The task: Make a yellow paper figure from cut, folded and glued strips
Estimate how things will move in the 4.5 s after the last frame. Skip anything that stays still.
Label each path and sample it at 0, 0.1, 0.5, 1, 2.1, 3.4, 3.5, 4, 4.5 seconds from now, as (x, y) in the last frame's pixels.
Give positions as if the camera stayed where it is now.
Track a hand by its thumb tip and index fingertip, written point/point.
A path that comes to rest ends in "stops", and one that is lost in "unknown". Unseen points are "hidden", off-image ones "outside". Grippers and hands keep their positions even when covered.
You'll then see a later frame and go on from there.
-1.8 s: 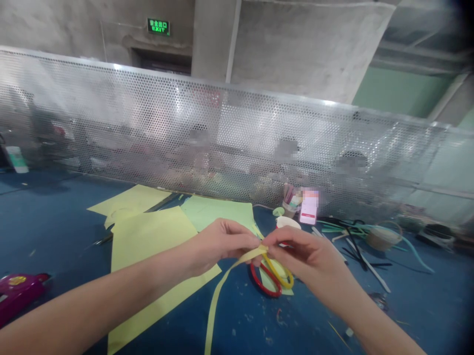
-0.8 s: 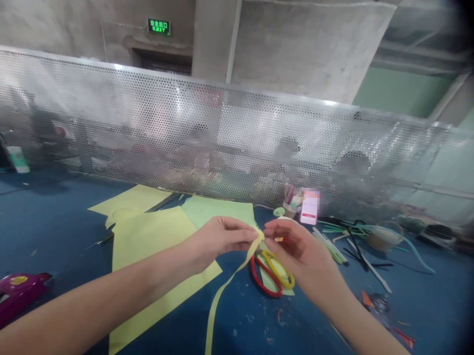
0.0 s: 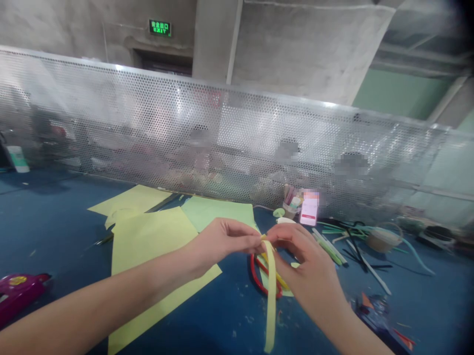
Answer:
yellow paper strip: (272, 276) (269, 276) (273, 271) (276, 269) (278, 266) (276, 262) (275, 261) (266, 259) (263, 261)
left hand: (263, 241)/(265, 242) (263, 242)/(266, 242) (264, 245)/(264, 242) (264, 245)/(264, 251) (263, 248)/(267, 251) (263, 246)/(264, 249) (262, 246)/(264, 252) (261, 246)/(262, 254) (259, 248)/(259, 256)
right hand: (269, 246)/(269, 246) (268, 246)/(269, 244) (267, 243)/(270, 239) (265, 244)/(264, 248) (264, 240)/(266, 249) (269, 243)/(259, 244) (270, 243)/(259, 245) (266, 249)/(256, 243) (266, 250)/(259, 249)

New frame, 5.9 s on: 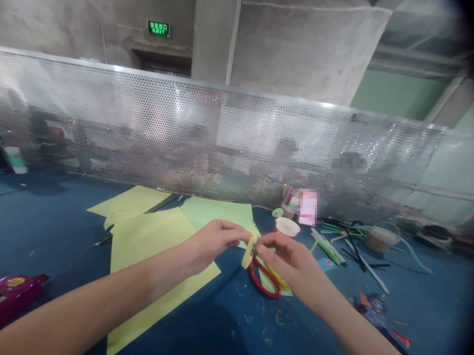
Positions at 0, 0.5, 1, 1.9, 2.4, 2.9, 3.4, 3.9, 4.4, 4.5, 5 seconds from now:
yellow paper strip: (249, 250) (252, 258) (249, 260) (270, 270) (279, 271) (276, 253) (255, 259) (284, 258) (259, 243) (254, 251) (252, 257)
left hand: (254, 236)/(253, 242) (256, 237)/(255, 242) (257, 237)/(256, 244) (264, 248)/(265, 248) (261, 248)/(263, 250) (261, 246)/(260, 249) (259, 246)/(259, 250) (261, 247)/(255, 246) (260, 246)/(254, 246) (260, 245)/(254, 247) (262, 248)/(258, 247)
right hand: (258, 246)/(257, 249) (253, 256)/(255, 262) (265, 249)/(260, 247) (265, 243)/(266, 246) (263, 239)/(263, 246) (268, 245)/(267, 247) (265, 247)/(264, 249) (261, 244)/(259, 250) (262, 246)/(261, 240) (261, 245)/(261, 242) (263, 247)/(262, 249)

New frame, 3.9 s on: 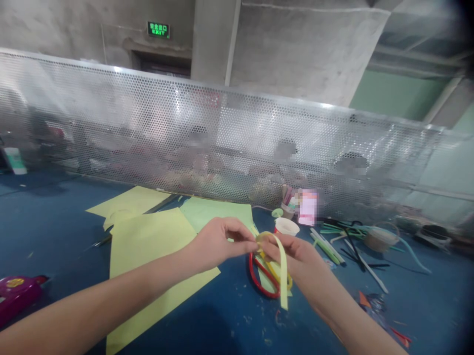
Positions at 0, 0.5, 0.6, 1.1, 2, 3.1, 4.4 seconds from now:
yellow paper strip: (283, 258) (258, 243) (253, 252) (251, 258) (260, 290) (268, 290) (294, 269)
right hand: (260, 244)/(258, 250) (261, 246)/(260, 240) (260, 246)/(260, 242) (262, 247)/(261, 249) (261, 248)/(260, 249) (264, 245)/(265, 245) (263, 240)/(270, 240)

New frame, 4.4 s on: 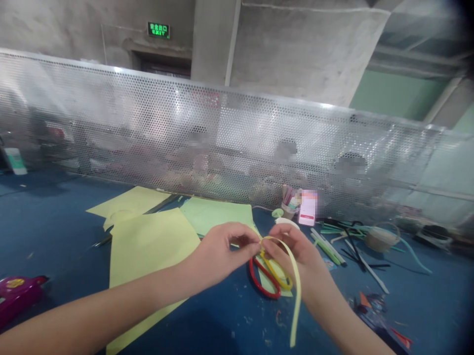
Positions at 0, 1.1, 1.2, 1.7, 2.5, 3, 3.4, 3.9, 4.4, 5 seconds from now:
yellow paper strip: (295, 270) (268, 224) (260, 240) (258, 243) (245, 275) (251, 278) (247, 293) (249, 292) (282, 273) (300, 258)
left hand: (260, 246)/(264, 251) (258, 244)/(258, 246) (259, 245)/(259, 246) (256, 248)/(258, 253) (259, 248)/(258, 243) (257, 242)/(255, 238) (259, 242)/(258, 240) (260, 243)/(258, 241) (263, 248)/(263, 240) (263, 248)/(261, 245)
right hand: (264, 240)/(271, 240) (265, 245)/(259, 239) (264, 245)/(259, 241) (262, 247)/(258, 249) (261, 243)/(263, 237) (261, 253)/(258, 253) (262, 251)/(261, 250) (263, 251)/(263, 250) (264, 245)/(270, 238) (264, 242)/(263, 244)

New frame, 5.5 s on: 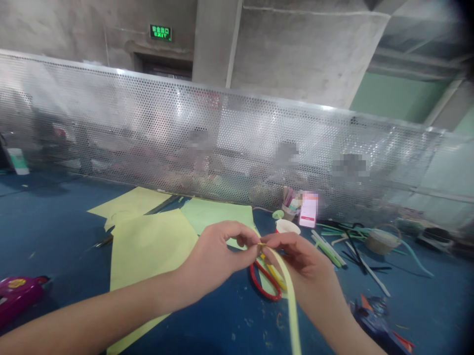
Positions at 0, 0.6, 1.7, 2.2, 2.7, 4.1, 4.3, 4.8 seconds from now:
yellow paper strip: (290, 286) (296, 281) (263, 242) (263, 246) (248, 280) (258, 240) (259, 238) (274, 239)
left hand: (257, 247)/(261, 249) (258, 249)/(265, 252) (260, 244)/(264, 248) (261, 249)/(261, 248) (261, 250)/(259, 247) (262, 247)/(257, 247) (261, 251)/(257, 250) (265, 253)/(261, 252)

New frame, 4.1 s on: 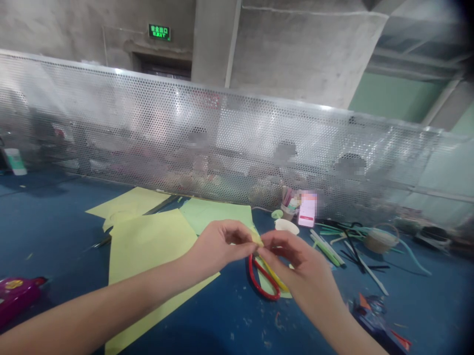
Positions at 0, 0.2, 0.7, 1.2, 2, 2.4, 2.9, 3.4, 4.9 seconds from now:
yellow paper strip: (256, 240) (257, 238) (272, 238) (276, 246) (286, 242) (285, 238) (262, 228) (259, 246) (248, 270)
right hand: (262, 250)/(263, 243) (262, 250)/(262, 250) (264, 249)/(260, 249) (263, 250)/(261, 250) (264, 247)/(265, 252) (264, 248)/(268, 246) (265, 247)/(264, 247) (261, 249)/(262, 251) (261, 256)/(256, 256)

